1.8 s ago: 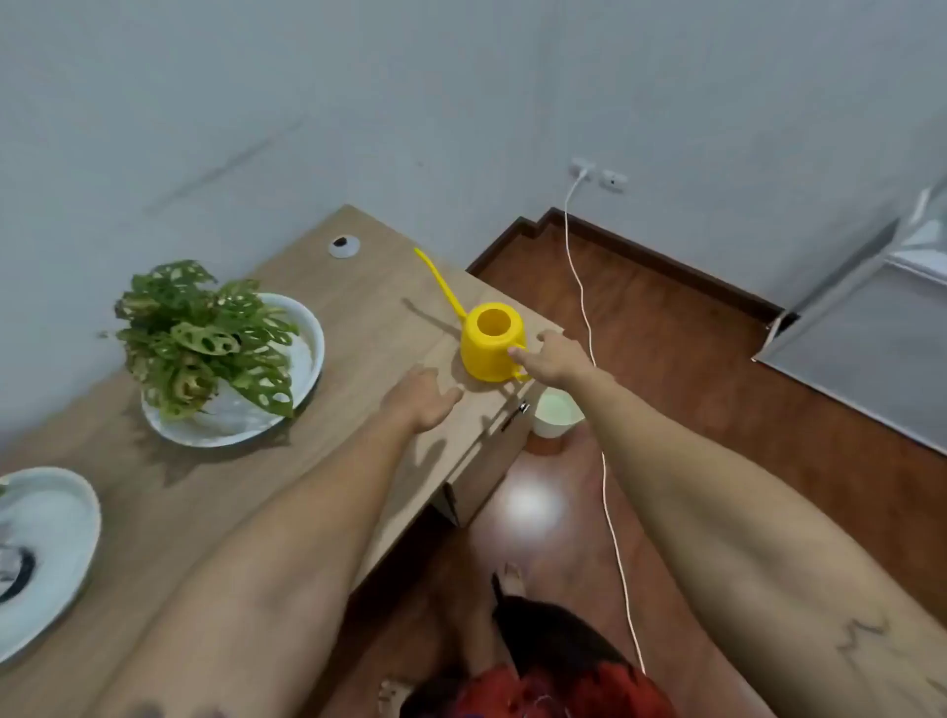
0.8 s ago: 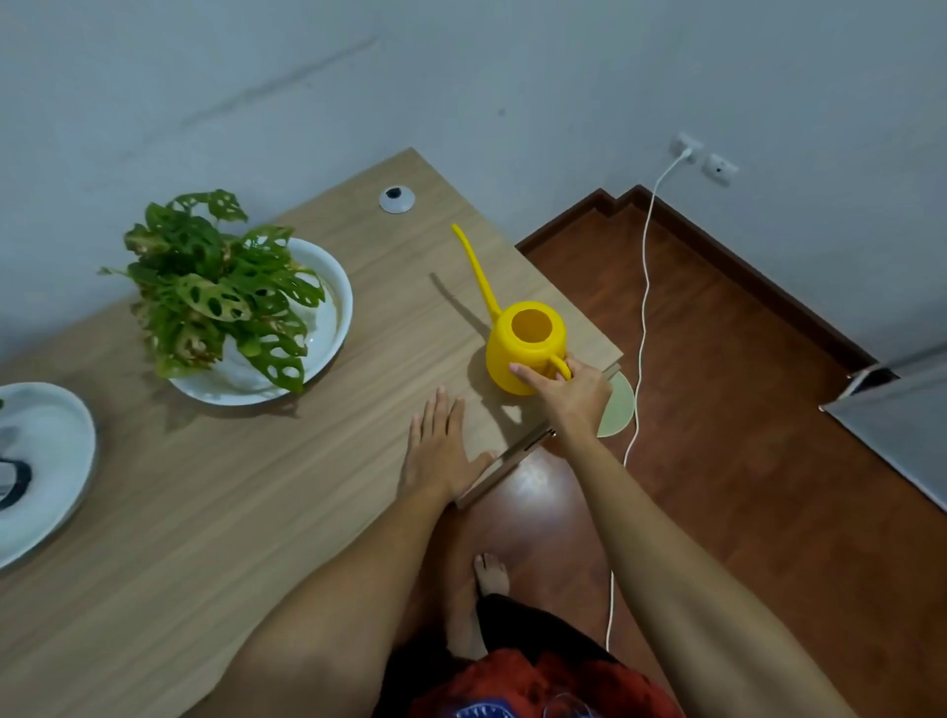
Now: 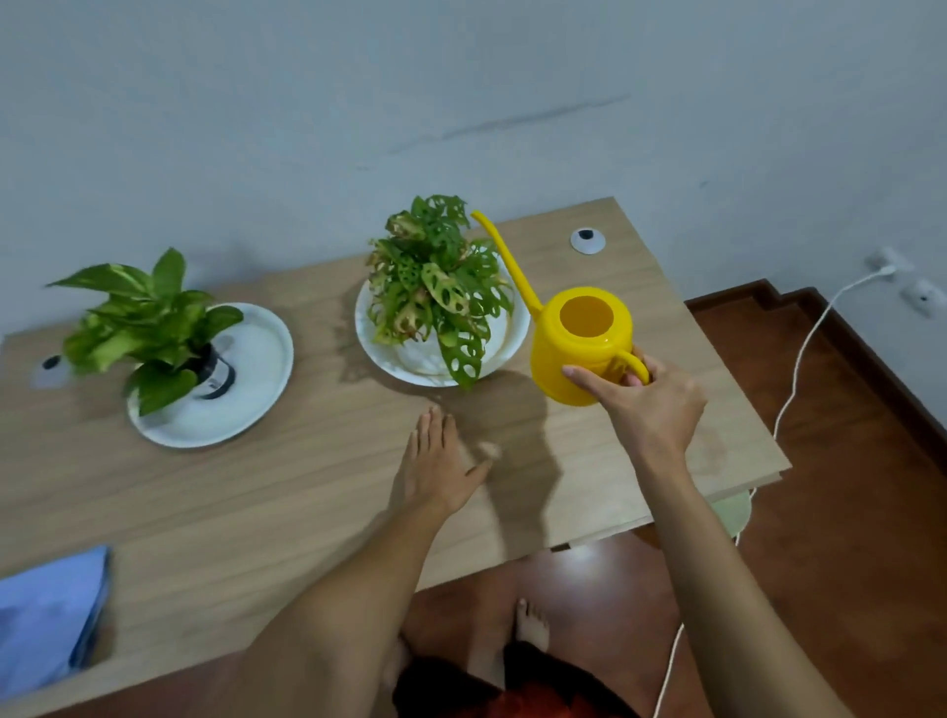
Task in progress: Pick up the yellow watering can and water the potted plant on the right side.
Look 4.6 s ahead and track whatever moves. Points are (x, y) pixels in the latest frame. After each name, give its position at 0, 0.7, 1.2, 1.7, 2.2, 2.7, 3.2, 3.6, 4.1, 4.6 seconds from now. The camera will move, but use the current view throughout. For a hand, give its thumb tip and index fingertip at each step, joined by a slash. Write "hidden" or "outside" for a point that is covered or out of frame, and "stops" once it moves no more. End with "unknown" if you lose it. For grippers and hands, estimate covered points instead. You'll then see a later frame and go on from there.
yellow watering can: (582, 343) (534, 371) (516, 374) (509, 366) (494, 361) (486, 352) (477, 337) (472, 330) (479, 327) (505, 330)
left hand: (489, 454)/(445, 409) (471, 482)/(404, 414) stops
right hand: (569, 361)/(610, 380) (521, 393)/(572, 398) (504, 391)/(554, 388) (498, 382)/(547, 376) (486, 375)/(536, 370) (477, 369)/(527, 359) (466, 351)/(517, 359) (462, 341)/(513, 351) (469, 338)/(519, 345) (493, 338)/(545, 349)

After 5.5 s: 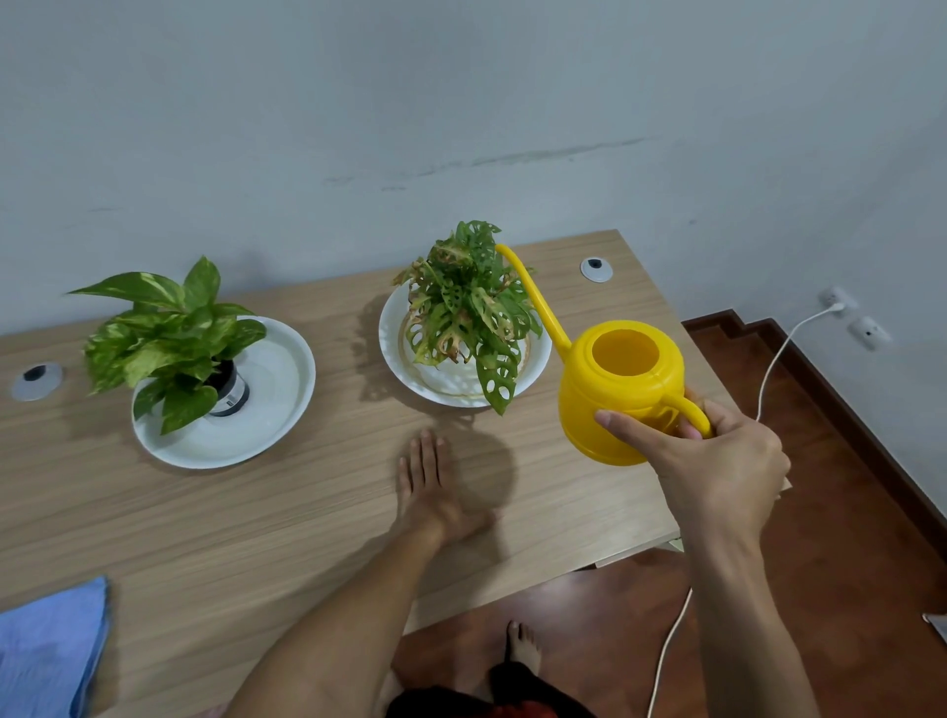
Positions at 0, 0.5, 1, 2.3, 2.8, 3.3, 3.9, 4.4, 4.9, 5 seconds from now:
yellow watering can: (621, 391) (599, 390) (590, 385) (615, 369) (597, 362) (592, 381) (611, 399) (630, 390) (607, 373) (600, 376)
right hand: (604, 400)/(657, 404) (581, 410)/(629, 408) (573, 405)/(620, 396) (597, 375)/(653, 381) (579, 374)/(638, 380) (575, 394)/(625, 397) (593, 414)/(642, 413) (610, 402)/(667, 406) (588, 382)/(638, 394) (583, 387)/(629, 389)

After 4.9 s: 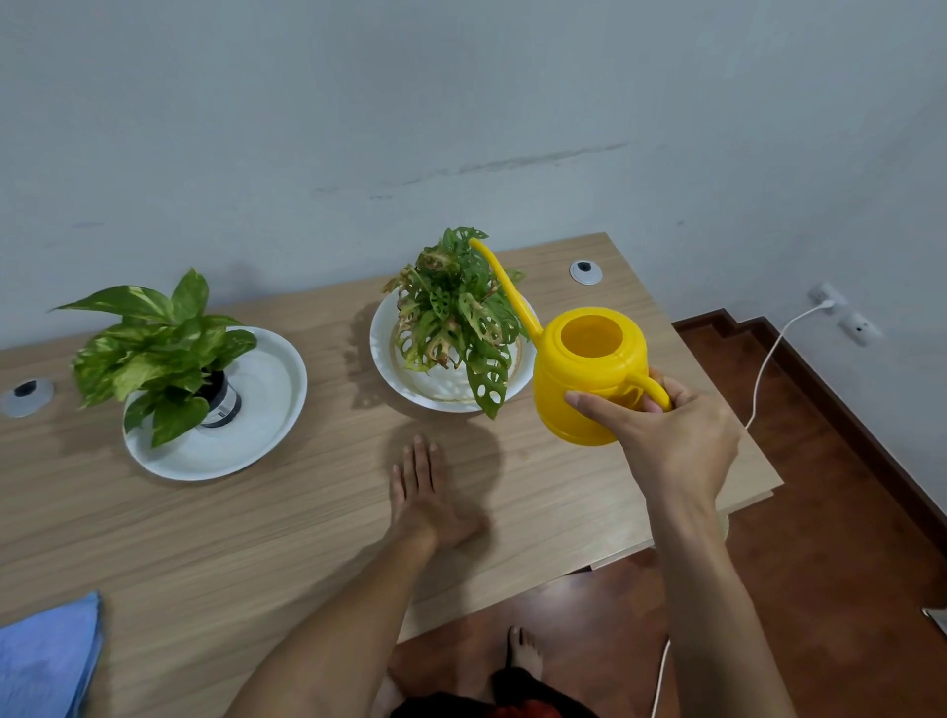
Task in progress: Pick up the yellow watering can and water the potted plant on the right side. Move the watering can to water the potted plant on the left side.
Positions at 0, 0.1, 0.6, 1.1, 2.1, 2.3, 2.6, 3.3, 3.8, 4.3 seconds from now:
yellow watering can: (590, 375) (584, 378) (481, 381) (265, 425) (202, 446) (199, 444) (203, 441) stops
left hand: (491, 511)/(425, 443) (489, 512)/(424, 442) (411, 499)/(351, 456) (305, 538)/(232, 500) (307, 586)/(244, 502) stops
right hand: (571, 384)/(621, 395) (567, 389)/(612, 390) (471, 409)/(516, 394) (249, 455)/(312, 437) (171, 470)/(255, 447) (172, 466)/(246, 444) (171, 459)/(260, 430) stops

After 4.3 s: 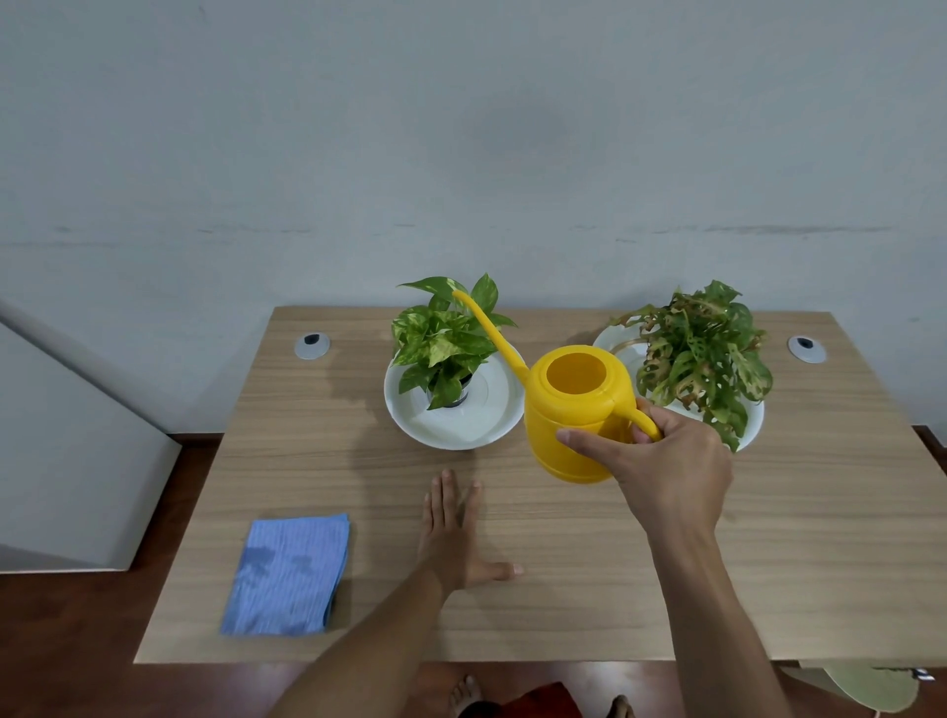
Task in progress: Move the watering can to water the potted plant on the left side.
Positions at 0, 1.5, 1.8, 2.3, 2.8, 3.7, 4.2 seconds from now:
yellow watering can: (577, 412) (590, 412) (589, 412) (581, 410) (568, 412) (552, 408) (554, 408)
right hand: (563, 419)/(614, 417) (574, 419)/(626, 417) (573, 419)/(625, 418) (567, 417)/(614, 417) (552, 420)/(600, 419) (535, 419)/(583, 420) (536, 420)/(585, 427)

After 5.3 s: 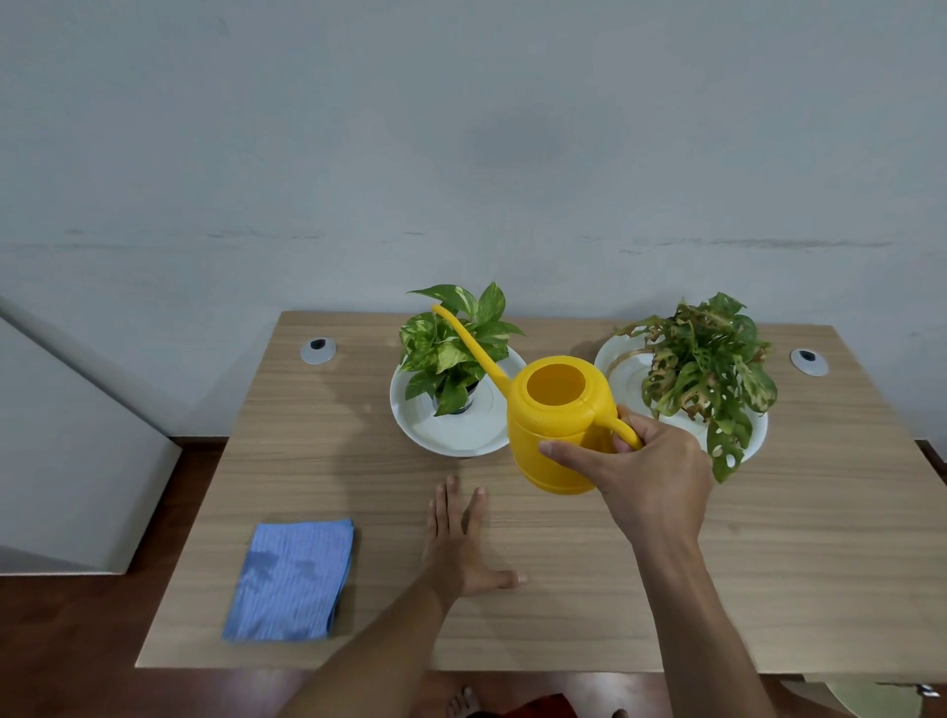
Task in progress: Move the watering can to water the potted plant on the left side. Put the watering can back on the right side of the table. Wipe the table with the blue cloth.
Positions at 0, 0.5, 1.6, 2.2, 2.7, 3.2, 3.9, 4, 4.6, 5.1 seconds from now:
yellow watering can: (561, 423) (571, 428) (756, 456) outside outside stops
left hand: (526, 580)/(476, 486) (526, 580)/(475, 486) (624, 586)/(577, 536) (896, 647)/(813, 546) (889, 650)/(817, 546) (893, 648)/(817, 544) (786, 604)/(740, 535) (747, 596)/(709, 531) (492, 569)/(455, 529) (306, 543)/(299, 528)
right hand: (542, 435)/(591, 429) (560, 439)/(607, 430) (770, 488)/(816, 501) outside outside outside (875, 588)/(926, 580) (816, 585)/(845, 567) (547, 582)/(558, 538) (522, 581)/(541, 544)

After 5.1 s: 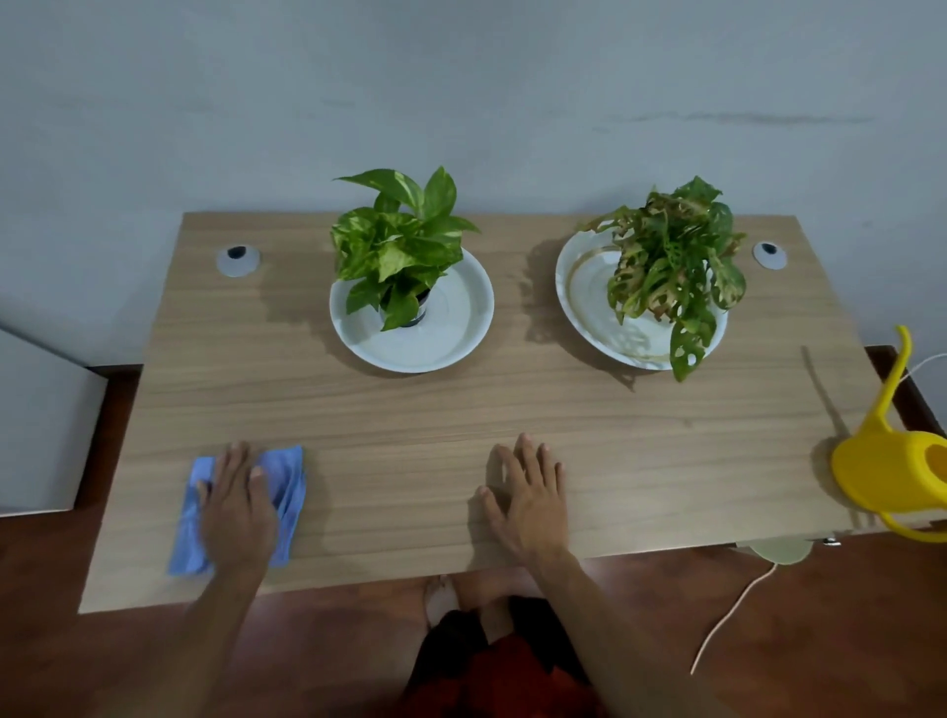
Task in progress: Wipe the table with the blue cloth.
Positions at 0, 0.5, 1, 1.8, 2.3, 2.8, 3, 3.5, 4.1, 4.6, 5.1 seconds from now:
folded blue cloth: (240, 509) (271, 498) (433, 473) (652, 477) (703, 414) (714, 401) (724, 381) (735, 346) (708, 393) (656, 449) (523, 466)
left hand: (253, 474)/(244, 458) (329, 480)/(310, 444) (484, 466)/(472, 429) (711, 496)/(715, 457) (757, 421)/(752, 387) (765, 408)/(761, 376) (773, 381)/(767, 353) (779, 346)/(778, 319) (756, 406)/(760, 373) (707, 466)/(711, 428) (567, 462)/(561, 426)
right hand: (486, 490)/(503, 453) (489, 487)/(503, 453) (607, 488)/(616, 461) (775, 479)/(773, 463) (785, 478)/(776, 455) (781, 479)/(772, 456) (777, 480)/(772, 456) (775, 477)/(772, 457) (777, 477)/(772, 455) (774, 473)/(776, 457) (664, 454)/(671, 431)

